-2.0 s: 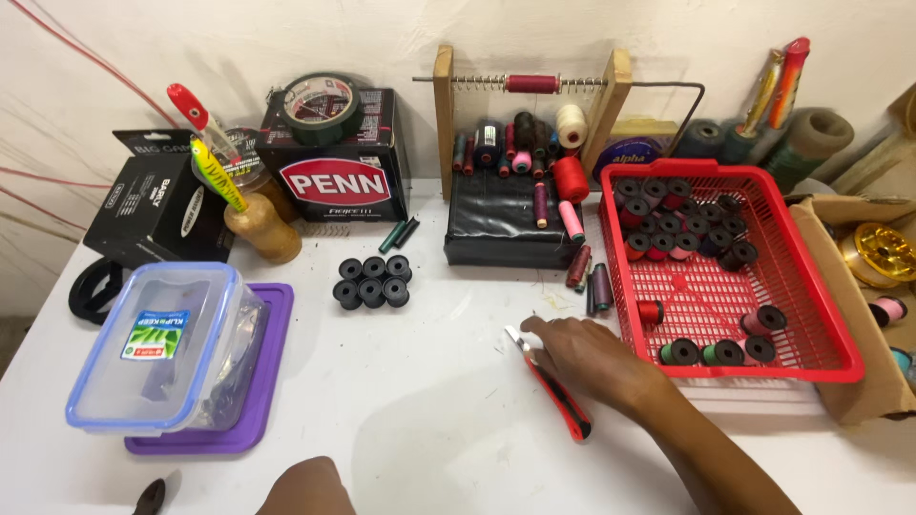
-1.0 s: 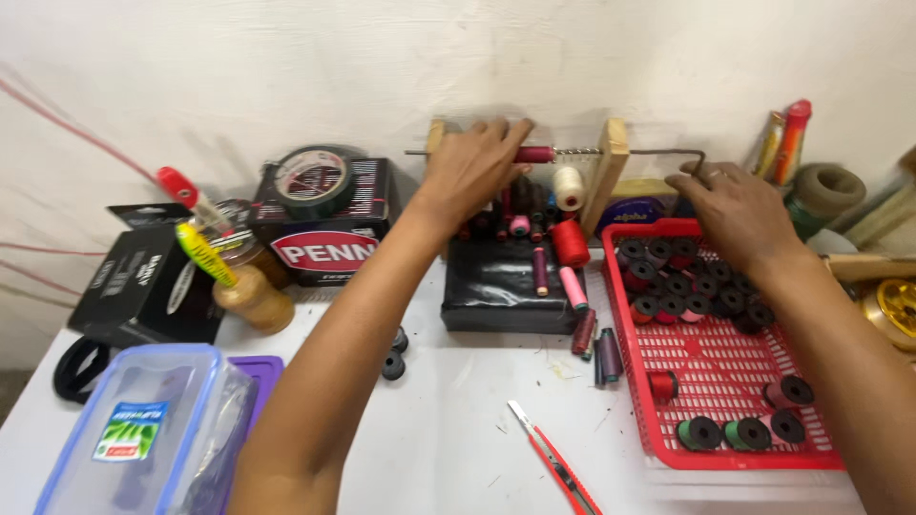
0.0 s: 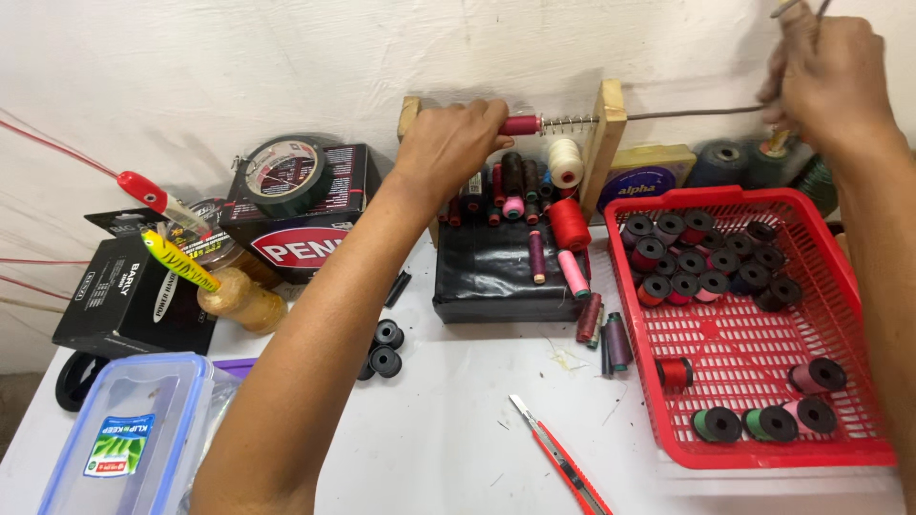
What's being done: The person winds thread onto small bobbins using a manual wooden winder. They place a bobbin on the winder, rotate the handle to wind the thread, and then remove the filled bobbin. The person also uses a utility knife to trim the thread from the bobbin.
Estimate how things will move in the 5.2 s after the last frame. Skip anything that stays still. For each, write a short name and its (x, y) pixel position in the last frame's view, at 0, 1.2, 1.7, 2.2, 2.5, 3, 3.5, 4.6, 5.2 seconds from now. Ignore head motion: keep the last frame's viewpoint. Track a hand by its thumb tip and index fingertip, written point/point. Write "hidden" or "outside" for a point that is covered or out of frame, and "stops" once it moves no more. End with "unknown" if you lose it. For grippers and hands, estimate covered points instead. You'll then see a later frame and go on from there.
metal crank rod: (684, 113) (708, 117) (705, 118) stops
dark red thread spool: (518, 124) (498, 125) (478, 196) (534, 301) (560, 302) (571, 290) (566, 288) (544, 329) (506, 256)
left hand: (511, 142)/(485, 123) (487, 139)/(468, 132) (474, 222)/(447, 217) (527, 318)/(502, 311) (555, 325)/(527, 316) (516, 316)/(512, 285) (527, 301)/(521, 275) (517, 324)/(503, 322) (466, 277)/(474, 277)
right hand: outside/(767, 77) (873, 32)/(867, 69) unknown

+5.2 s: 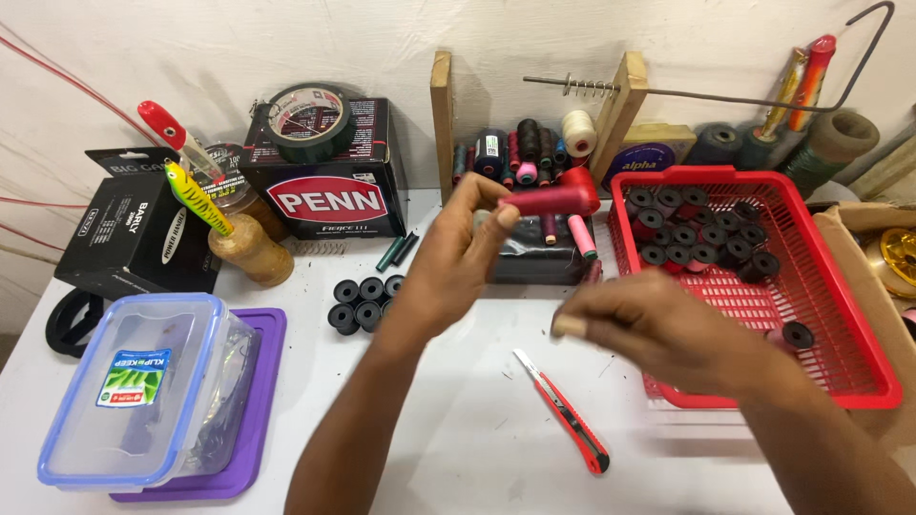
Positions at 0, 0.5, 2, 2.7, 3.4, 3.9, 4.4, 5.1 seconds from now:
dark red thread spool: (548, 202) (568, 234) (563, 231) hidden hidden hidden (572, 237) (572, 237)
purple thread spool: (550, 227) (550, 227) (550, 227) (539, 233) (526, 241) (573, 236) (564, 216) (586, 226)
left hand: (513, 217)/(513, 222) (531, 236)/(530, 243) (488, 208)/(506, 205) (470, 200)/(494, 199) (508, 214)/(502, 239) (546, 239)/(531, 237) (530, 225)/(519, 223) (555, 253)/(542, 213)
right hand: (569, 325)/(570, 336) (567, 333)/(571, 336) (560, 246)/(574, 232) (534, 203)/(561, 194) (539, 249)/(529, 244) (562, 223)/(560, 227) (596, 228)/(600, 180) (590, 242)/(595, 207)

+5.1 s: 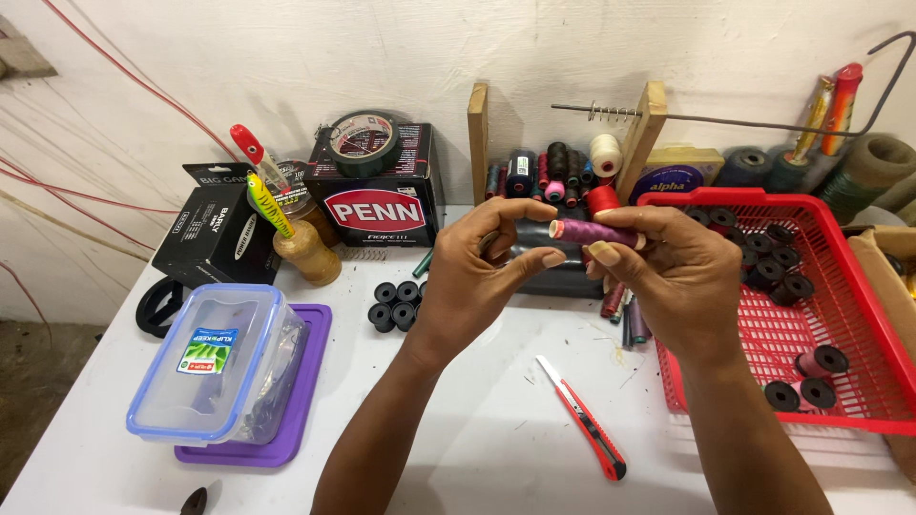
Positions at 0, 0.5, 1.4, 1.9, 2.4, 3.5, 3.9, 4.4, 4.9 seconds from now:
purple thread spool: (595, 233) (579, 249) (556, 207) (536, 187) (611, 263) (610, 237) (519, 121) (527, 113) (569, 110)
small round washer: hidden hidden (461, 248) (450, 226) (542, 263) (533, 243) (486, 163) (494, 155) (520, 136)
left hand: (562, 252)/(551, 218) (573, 263)/(570, 237) (525, 223)/(515, 201) (492, 206)/(503, 186) (578, 252)/(597, 269) (584, 228)/(590, 219) (495, 125)/(505, 135) (500, 115)/(513, 127) (548, 101)/(543, 111)
right hand: (597, 246)/(603, 215) (581, 248)/(586, 237) (559, 301)/(563, 302) (583, 297)/(585, 296) (583, 268)/(591, 242) (610, 249)/(618, 222) (721, 167)/(737, 134) (728, 133)/(752, 94) (734, 119)/(733, 115)

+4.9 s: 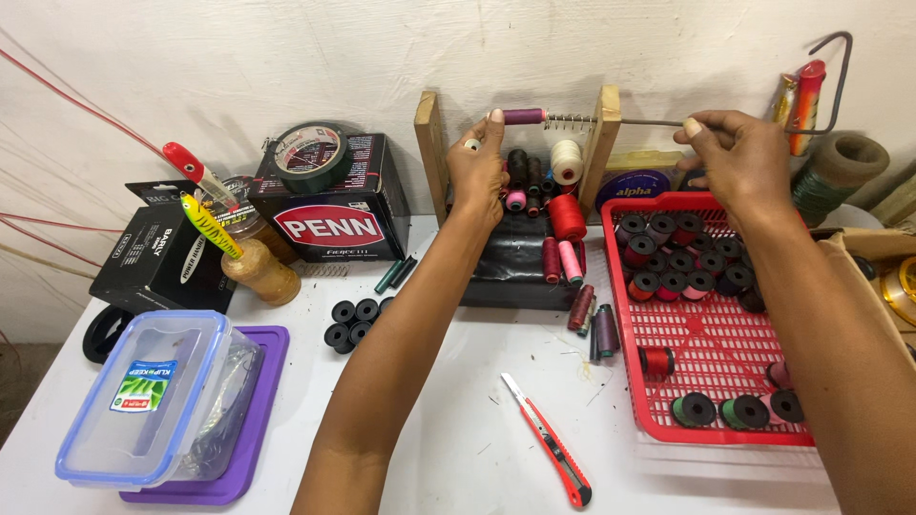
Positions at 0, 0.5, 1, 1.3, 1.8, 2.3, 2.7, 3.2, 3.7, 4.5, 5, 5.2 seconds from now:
small round washer: (472, 145) (474, 136) (475, 138) (474, 137) (478, 143) (469, 150) (476, 121) (486, 117) stops
left hand: (496, 109)/(497, 118) (507, 107)/(503, 107) (505, 109)/(498, 107) (505, 106)/(498, 106) (504, 112)/(506, 123) (464, 144)/(471, 128) (462, 122)/(461, 108) (478, 105)/(490, 95) (482, 126)/(476, 100) (482, 131)/(482, 97) (484, 139)/(479, 98) (488, 137)/(484, 94)
right hand: (689, 123)/(689, 119) (691, 123)/(685, 124) (838, 80)/(848, 94) (843, 97)/(863, 83) (842, 95)/(850, 84) (840, 96)/(844, 80) (838, 99)/(843, 82) (837, 99)/(846, 85) (834, 100)/(843, 86) (848, 89)/(851, 63) (828, 82)/(812, 88) (819, 81)/(801, 89)

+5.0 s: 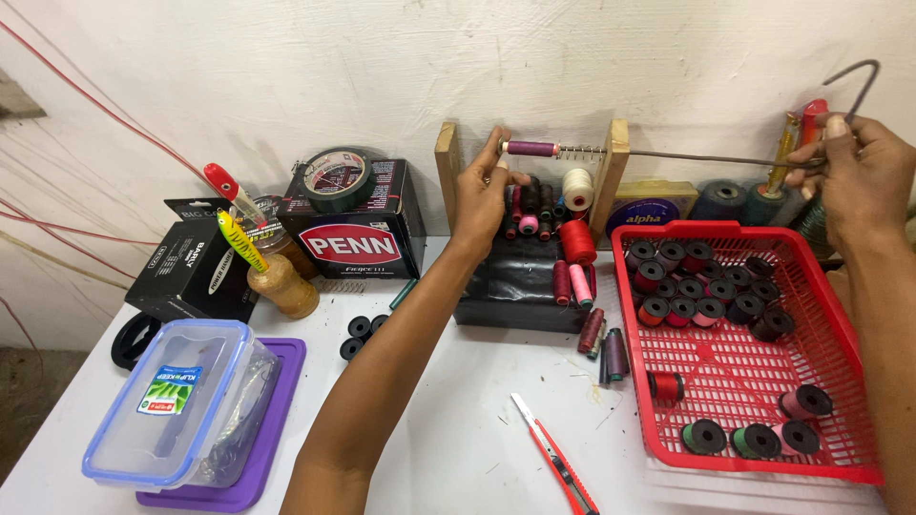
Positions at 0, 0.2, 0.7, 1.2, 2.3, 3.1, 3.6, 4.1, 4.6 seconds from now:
left hand: (502, 166)/(497, 127) (505, 164)/(502, 124) (505, 167)/(503, 123) (488, 179)/(461, 124) (469, 155)/(475, 165) (498, 165)/(497, 143) (503, 160)/(501, 149) (496, 162)/(502, 149) (495, 168)/(501, 152)
right hand: (832, 118)/(818, 123) (824, 117)/(807, 124) (806, 143)/(803, 137) (809, 146)/(802, 151) (811, 146)/(803, 150) (796, 130)/(785, 132) (806, 133)/(794, 135) (794, 128)/(784, 128) (795, 122)/(784, 117)

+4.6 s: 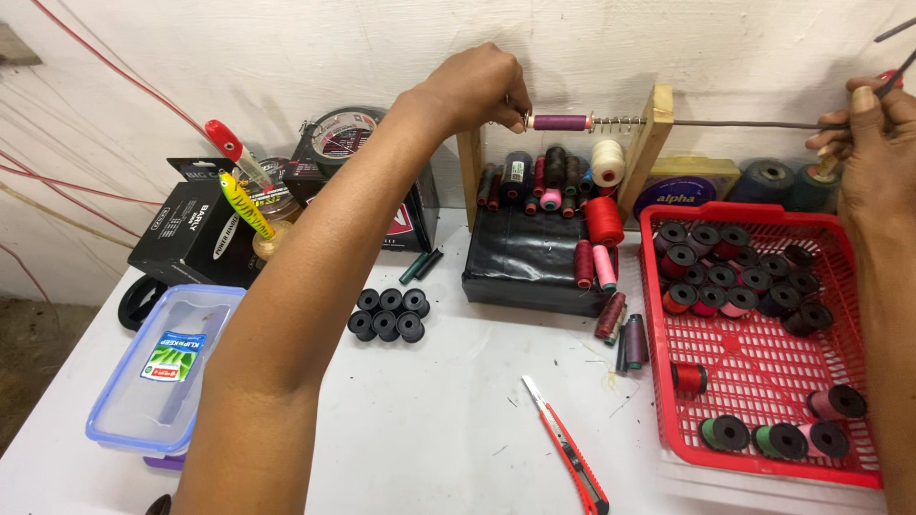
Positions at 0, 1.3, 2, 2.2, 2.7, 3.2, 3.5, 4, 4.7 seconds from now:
metal crank rod: (737, 123) (725, 124) (721, 124) (715, 124) (690, 124) (672, 125) stops
metal coil spring: (522, 120) (524, 120) (526, 119) (525, 120) (520, 116) (493, 116) stops
empty black bobbin: (415, 300) (415, 300) (415, 300) (415, 300) (415, 300) (415, 300) (415, 300) (412, 299) (470, 337)
left hand: (517, 134)/(525, 117) (518, 127)/(528, 119) (518, 126)/(526, 120) (519, 124)/(518, 123) (521, 127)/(513, 118) (376, 183)/(383, 164) (379, 314)/(379, 301) (397, 321)/(414, 320) (452, 350)/(443, 348)
right hand: (862, 92)/(849, 86) (826, 88)/(815, 85) (786, 100)/(782, 91) (762, 129)/(762, 112) (763, 166)/(739, 144) (748, 199)/(743, 166) (708, 360)/(688, 310) (684, 464)/(644, 364) (575, 444)/(556, 362)

